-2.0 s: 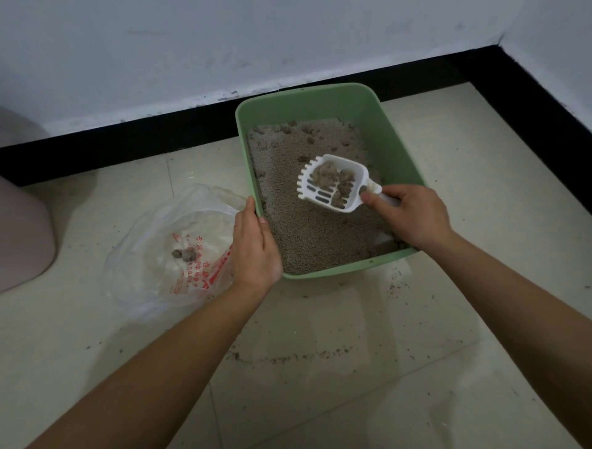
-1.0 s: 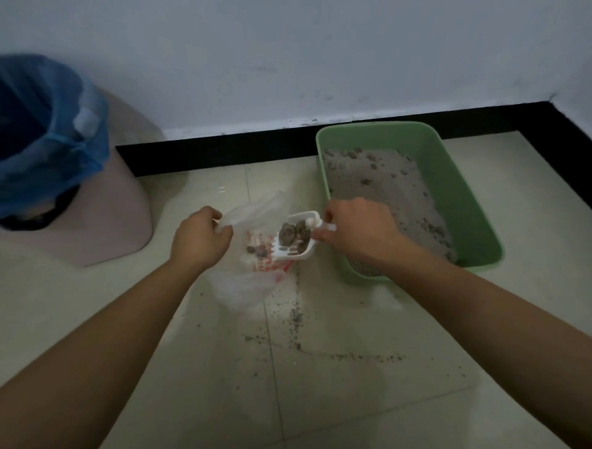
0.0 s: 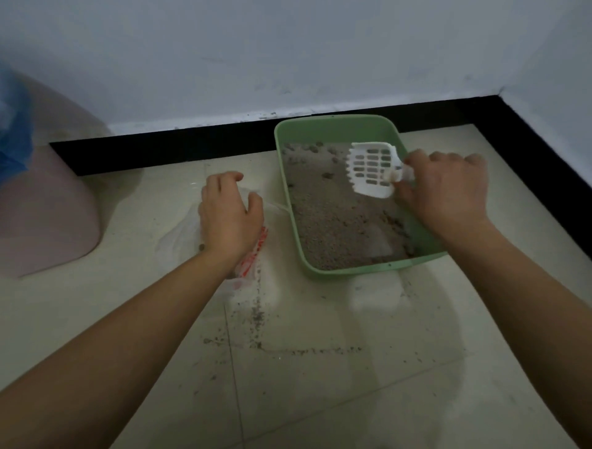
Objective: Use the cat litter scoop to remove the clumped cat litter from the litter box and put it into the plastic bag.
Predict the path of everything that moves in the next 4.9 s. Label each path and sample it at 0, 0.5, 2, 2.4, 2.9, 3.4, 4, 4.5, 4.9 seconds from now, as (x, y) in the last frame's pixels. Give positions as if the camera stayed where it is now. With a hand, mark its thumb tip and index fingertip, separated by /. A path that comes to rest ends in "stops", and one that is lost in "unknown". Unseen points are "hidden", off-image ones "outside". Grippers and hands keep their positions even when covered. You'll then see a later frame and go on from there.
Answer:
white slotted litter scoop: (377, 170) (405, 212) (370, 239) (359, 238) (347, 244) (359, 197) (361, 190) (364, 191) (293, 204)
left hand: (252, 191)/(238, 175) (307, 232)/(297, 207) (298, 222)/(298, 201) (294, 217)/(287, 206) (294, 216)/(284, 205) (293, 217)/(284, 204) (295, 217)/(285, 204) (291, 213)/(290, 205) (210, 213)/(184, 177)
right hand: (402, 172)/(418, 168) (437, 212)/(439, 213) (385, 234)/(389, 233) (374, 232)/(373, 227) (363, 241)/(362, 239) (387, 207)/(386, 200) (384, 203)/(385, 196) (388, 202)/(390, 199) (321, 202)/(326, 203)

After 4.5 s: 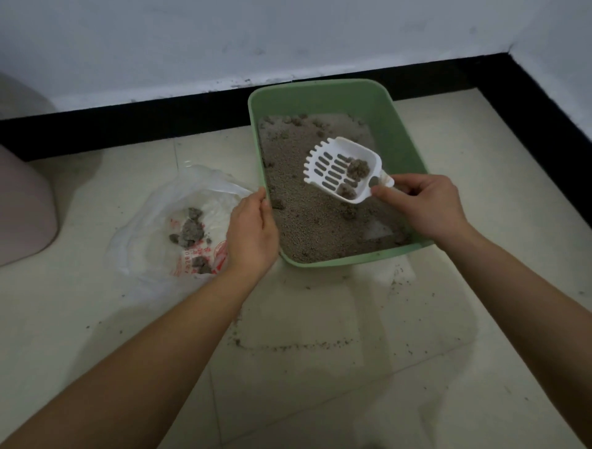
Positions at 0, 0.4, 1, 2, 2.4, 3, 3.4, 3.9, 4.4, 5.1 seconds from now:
white slotted litter scoop: (349, 171) (261, 190) (172, 210) (386, 202) (359, 207) (348, 184) (345, 170) (369, 186) (375, 204) (329, 202)
left hand: (265, 199)/(266, 189) (170, 201)/(135, 159) (127, 194)/(130, 184) (275, 209)/(260, 193) (275, 209)/(261, 195) (275, 203)/(261, 194) (273, 202)/(264, 195) (272, 202)/(266, 196) (274, 201)/(273, 199) (242, 209)/(258, 208)
right hand: (375, 183)/(379, 179) (292, 188)/(301, 188) (204, 195)/(203, 191) (396, 192)/(421, 202) (369, 206)/(379, 212) (371, 195)/(371, 195) (376, 189)/(375, 188) (402, 203)/(402, 198) (408, 217)/(408, 216) (361, 217)/(363, 223)

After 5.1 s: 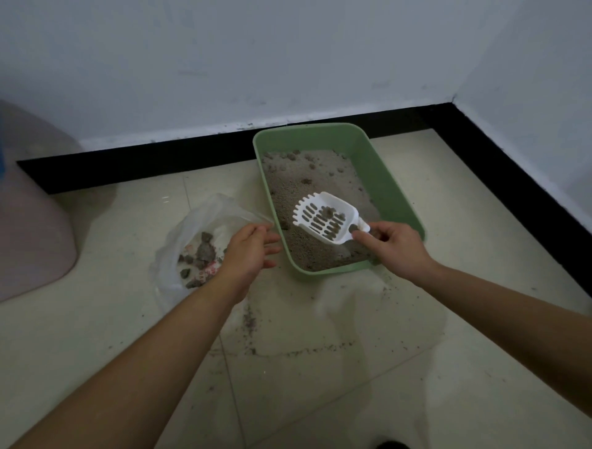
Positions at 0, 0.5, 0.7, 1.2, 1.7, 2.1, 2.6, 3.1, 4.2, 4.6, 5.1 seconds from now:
white slotted litter scoop: (330, 219) (314, 205) (261, 225) (227, 233) (346, 216) (334, 197) (322, 204) (322, 202) (328, 226) (330, 201) (330, 191)
green litter box: (333, 195) (333, 195) (333, 195) (333, 195) (333, 195) (348, 185) (347, 184) (343, 179) stops
left hand: (259, 228)/(272, 227) (253, 221)/(257, 218) (188, 214)/(167, 193) (169, 227)/(161, 207) (275, 218)/(263, 217) (283, 236)/(278, 233) (278, 249)/(262, 223) (281, 237)/(264, 217) (283, 237)/(266, 217) (282, 231)/(267, 218) (283, 231)/(267, 218)
right hand: (357, 230)/(359, 235) (339, 215)/(342, 220) (280, 217)/(301, 225) (244, 228)/(260, 224) (368, 219)/(378, 222) (361, 202)/(358, 202) (332, 196)/(350, 210) (339, 200)/(335, 204) (329, 222)/(338, 236) (351, 204)/(351, 211) (353, 196)/(354, 199)

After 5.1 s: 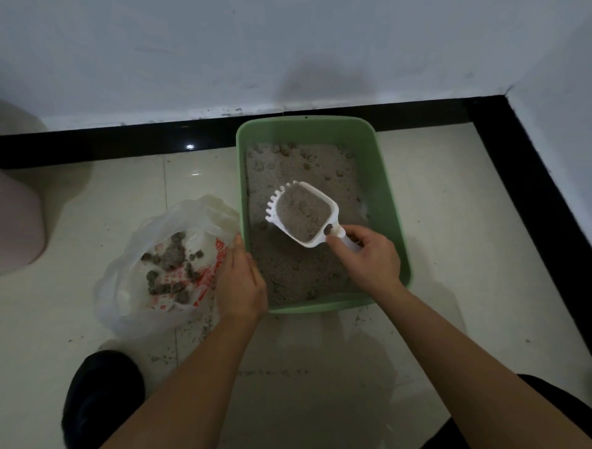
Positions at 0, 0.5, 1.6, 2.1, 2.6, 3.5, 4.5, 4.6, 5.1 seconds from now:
white slotted litter scoop: (308, 217) (314, 215) (276, 218) (183, 255) (289, 185) (320, 163) (288, 169) (292, 173) (329, 185)
left hand: (248, 255)/(236, 234) (247, 255)/(235, 234) (180, 230)/(175, 202) (123, 234)/(119, 210) (155, 208)/(149, 191) (252, 228)/(230, 193) (251, 227)/(232, 193) (251, 228)/(232, 193) (250, 226)/(236, 201)
right hand: (331, 231)/(336, 228) (337, 230)/(342, 228) (300, 227)/(305, 226) (216, 249)/(212, 254) (311, 198)/(322, 192) (331, 164)/(343, 178) (299, 178)/(301, 171) (307, 184)/(310, 176) (350, 205)/(353, 191)

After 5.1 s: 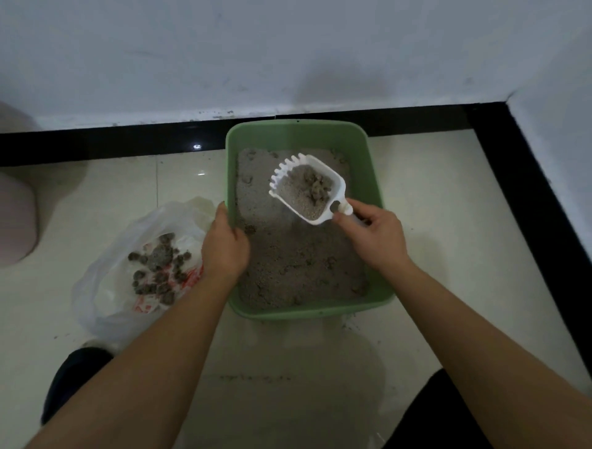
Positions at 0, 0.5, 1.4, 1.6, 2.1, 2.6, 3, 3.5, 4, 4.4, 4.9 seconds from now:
white slotted litter scoop: (313, 191) (321, 216) (314, 222) (298, 221) (168, 277) (195, 246) (313, 258) (346, 261) (391, 242) (371, 240) (352, 248)
left hand: (235, 230)/(223, 204) (232, 242)/(225, 232) (224, 240)/(230, 246) (202, 231)/(205, 225) (89, 244)/(96, 228) (113, 233)/(108, 216) (211, 236)/(204, 239) (224, 248)/(228, 253) stops
right hand: (333, 212)/(337, 197) (342, 235)/(346, 220) (336, 237)/(340, 220) (320, 233)/(323, 220) (188, 259)/(188, 255) (218, 242)/(228, 240) (332, 253)/(341, 252) (360, 260)/(375, 262) (362, 255)/(372, 266) (351, 250)/(364, 260) (363, 235)/(375, 247)

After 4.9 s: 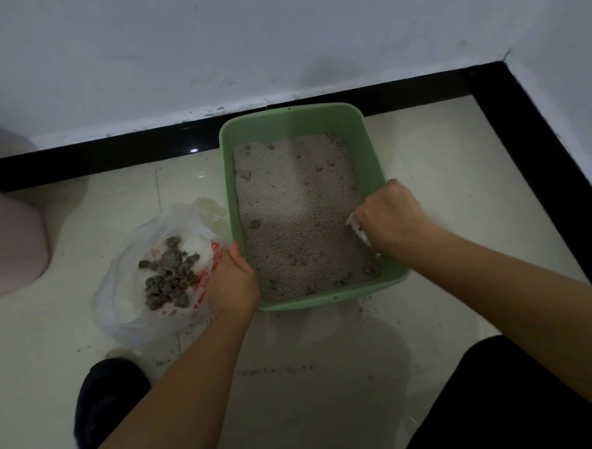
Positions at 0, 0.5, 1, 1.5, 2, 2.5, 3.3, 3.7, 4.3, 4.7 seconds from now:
white slotted litter scoop: (360, 229) (334, 261) (301, 268) (295, 237) (296, 204) (302, 196) (299, 211) (298, 204) (228, 239) (162, 279)
left hand: (231, 243)/(235, 248) (229, 243)/(234, 249) (228, 244)/(237, 252) (222, 248)/(225, 246) (222, 247)/(224, 245) (224, 246)/(224, 245) (223, 245)/(225, 245) (223, 245)/(227, 247) (138, 265)/(101, 232) (89, 264)/(94, 249)
right hand: (369, 214)/(383, 225) (341, 261)/(353, 251) (308, 270)/(316, 264) (316, 242)/(323, 241) (326, 215)/(330, 212) (330, 212)/(336, 209) (324, 215)/(334, 212) (323, 210)/(333, 207) (249, 241)/(261, 237) (189, 257)/(185, 258)

